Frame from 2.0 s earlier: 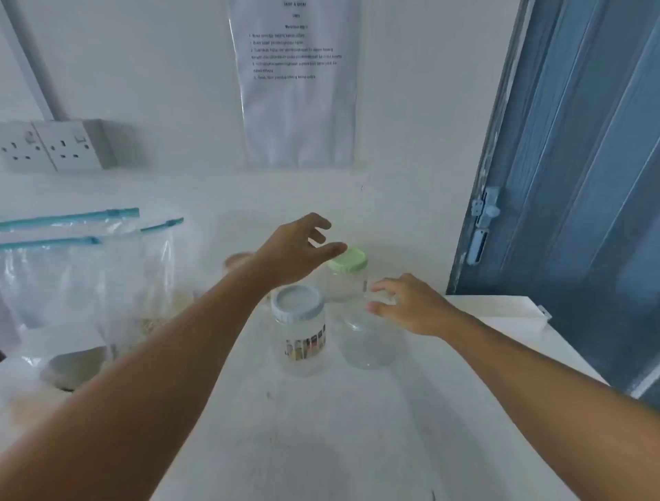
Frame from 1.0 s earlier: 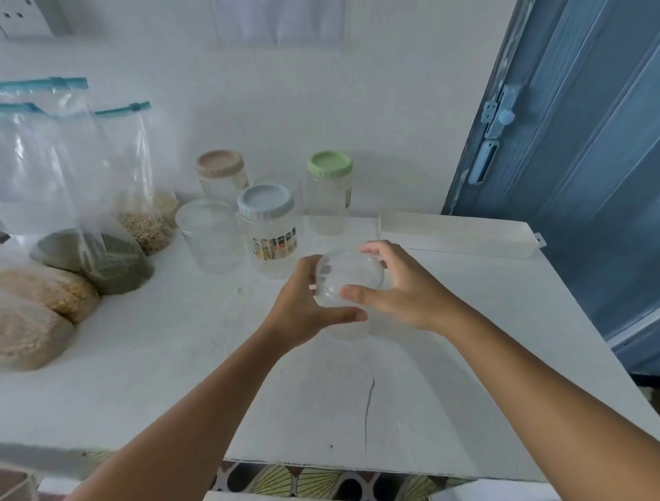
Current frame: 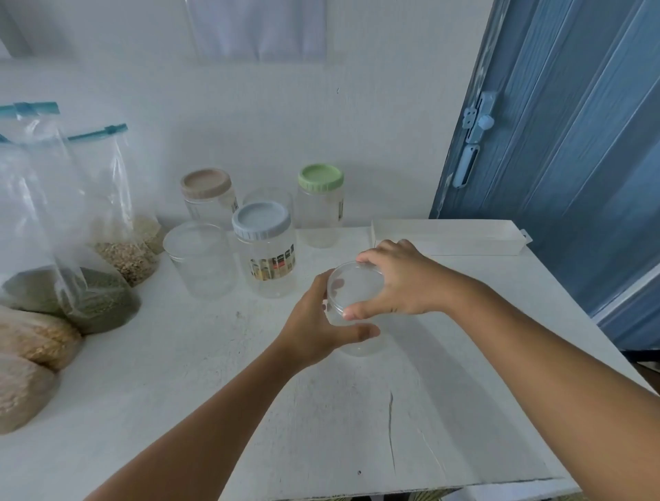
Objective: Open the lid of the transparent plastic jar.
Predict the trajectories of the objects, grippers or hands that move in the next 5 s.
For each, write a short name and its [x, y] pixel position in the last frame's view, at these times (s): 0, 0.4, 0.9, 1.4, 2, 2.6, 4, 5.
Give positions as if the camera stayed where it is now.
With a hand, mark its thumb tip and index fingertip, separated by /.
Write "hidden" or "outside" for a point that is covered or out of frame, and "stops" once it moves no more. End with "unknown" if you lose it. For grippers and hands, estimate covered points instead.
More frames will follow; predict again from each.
right hand: [344, 315]/[356, 259] [343, 316]/[372, 279] [344, 317]/[359, 276] [359, 325]/[362, 279] [358, 324]/[339, 257] [342, 313]/[359, 270] [349, 322]/[346, 255] [348, 324]/[349, 268]

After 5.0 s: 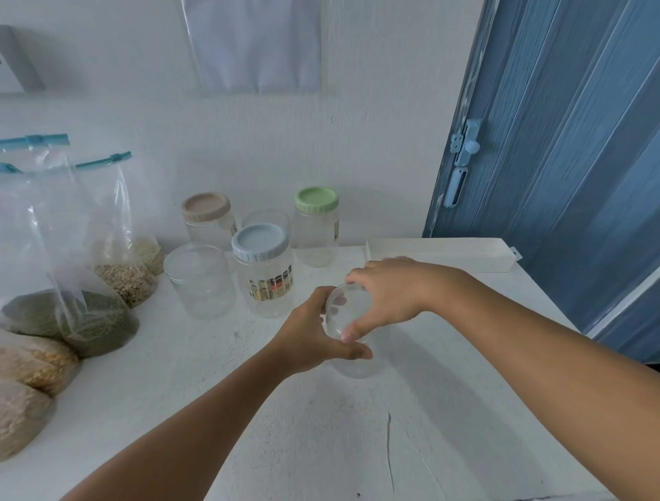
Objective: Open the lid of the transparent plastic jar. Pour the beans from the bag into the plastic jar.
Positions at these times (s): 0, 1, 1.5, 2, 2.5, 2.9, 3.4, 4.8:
clear plastic jar: [353, 343] [354, 344] [353, 345] [333, 327] stops
clear round jar lid: [352, 309] [352, 308] [352, 309] [404, 306] [386, 342] stops
zip bag of beige beans: [19, 411] [19, 411] [19, 411] [19, 411] [19, 411] [19, 411] [19, 411] [108, 324]
left hand: [371, 351]/[347, 292] [370, 353]/[346, 294] [370, 352]/[346, 291] [338, 347]/[317, 292] [339, 355]/[309, 288] [237, 357]/[196, 292] outside outside
right hand: [345, 343]/[346, 288] [343, 338]/[340, 275] [360, 346]/[331, 284] [400, 329]/[412, 283] [388, 335]/[411, 294] [287, 290]/[297, 238] outside [174, 231]/[162, 220]

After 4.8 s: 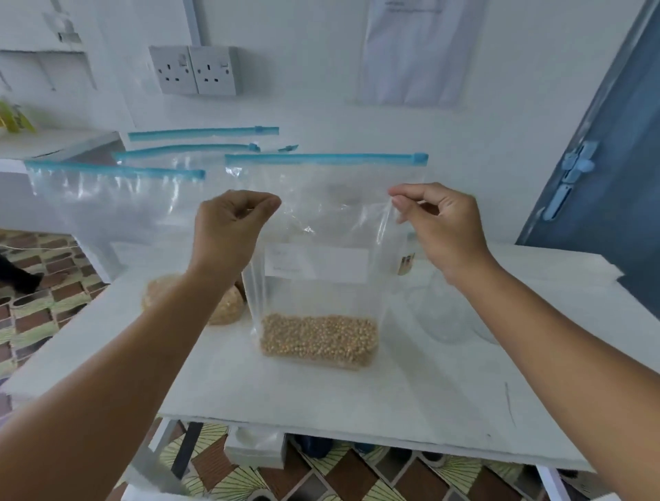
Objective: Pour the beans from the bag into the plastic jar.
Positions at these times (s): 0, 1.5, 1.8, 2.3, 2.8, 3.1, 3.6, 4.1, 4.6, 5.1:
zip bag of beige beans: [322, 263] [346, 254] [345, 255] [351, 254] [352, 255] [351, 257] [351, 265] [355, 264] [340, 248] [366, 272]
left hand: [277, 199]/[274, 195] [387, 160]/[386, 158] [349, 157]/[350, 154] [290, 150]/[286, 144] [284, 150]/[282, 143] [293, 150]/[289, 134] [338, 184]/[347, 205] [316, 199]/[327, 214] [294, 143]/[298, 158] [351, 188]/[365, 206]
right hand: [397, 199]/[391, 190] [437, 184]/[431, 188] [439, 184]/[433, 192] [448, 190]/[445, 197] [423, 165]/[437, 136] [367, 175]/[367, 178] [359, 205]/[366, 200] [370, 181]/[379, 181] [384, 149]/[394, 150] [358, 152]/[343, 155]

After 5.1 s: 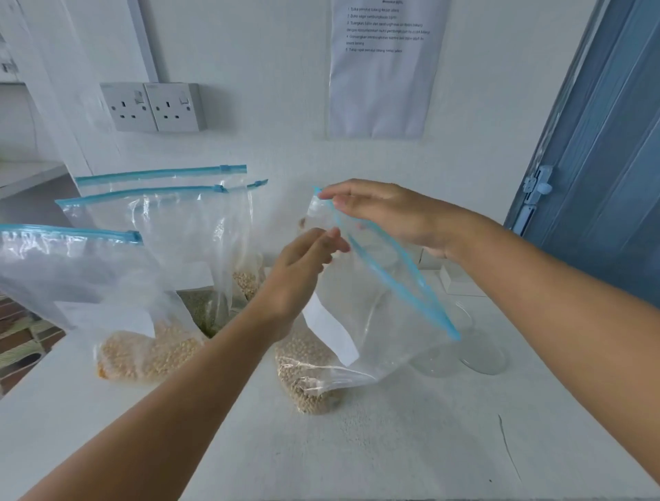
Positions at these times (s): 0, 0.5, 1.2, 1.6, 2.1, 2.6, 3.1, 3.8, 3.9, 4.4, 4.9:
zip bag of beige beans: [351, 315] [365, 325] [381, 324] [366, 314] [368, 326] [369, 329] [368, 330] [369, 329] [369, 328] [369, 332] [372, 334]
left hand: [330, 231]/[346, 250] [292, 318]/[296, 318] [296, 325]/[302, 315] [280, 287]/[293, 279] [260, 274]/[271, 279] [274, 271]/[276, 274] [263, 262]/[246, 263] [284, 285]/[286, 286] [278, 282]/[287, 280] [302, 284]/[296, 263] [297, 277]/[294, 259]
right hand: [335, 195]/[320, 198] [382, 244]/[361, 243] [436, 248]/[412, 242] [458, 270]/[438, 255] [458, 285]/[445, 269] [462, 287]/[447, 272] [464, 289]/[447, 272] [463, 289]/[447, 272] [465, 289]/[447, 272] [447, 271]/[439, 260] [456, 272]/[447, 266]

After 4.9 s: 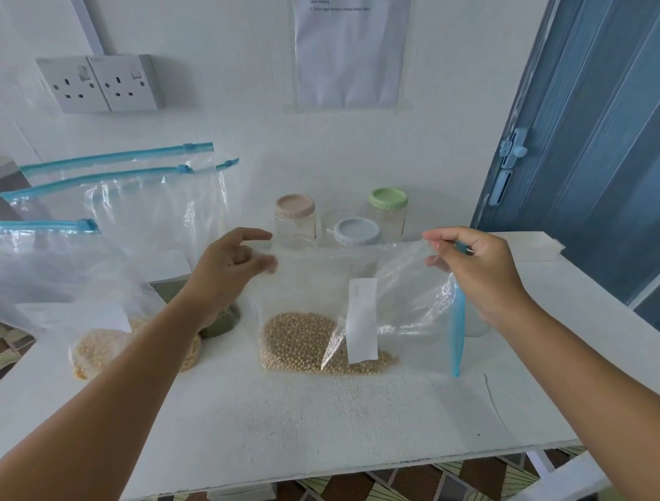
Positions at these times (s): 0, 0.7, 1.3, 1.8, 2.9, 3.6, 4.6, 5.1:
zip bag of beige beans: [357, 308] [355, 310] [352, 309] [343, 294] [358, 185] [360, 186] [364, 184] [361, 180]
left hand: [276, 257]/[271, 239] [274, 306]/[276, 293] [272, 295]/[280, 281] [272, 279]/[272, 269] [284, 140]/[273, 130] [303, 126]/[289, 121] [320, 114]/[307, 105] [316, 110]/[304, 100]
right hand: [436, 239]/[427, 234] [447, 242]/[428, 236] [434, 273]/[418, 262] [435, 255]/[424, 240] [441, 150]/[442, 123] [441, 164]/[440, 143] [448, 173]/[448, 154] [446, 173]/[447, 154]

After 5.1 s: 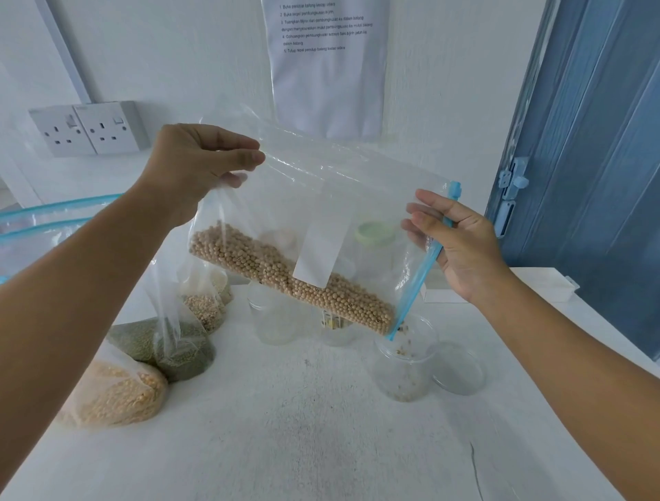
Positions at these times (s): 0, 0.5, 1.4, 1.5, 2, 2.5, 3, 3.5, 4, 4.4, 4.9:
left hand: [262, 159]/[255, 147] [263, 157]/[255, 145] [256, 179]/[259, 151] [258, 178]/[260, 150] [255, 167]/[258, 144] [254, 166]/[258, 145] [253, 164]/[258, 144] [251, 163]/[256, 143] [252, 159]/[256, 139] [257, 159]/[261, 138] [257, 157]/[261, 136]

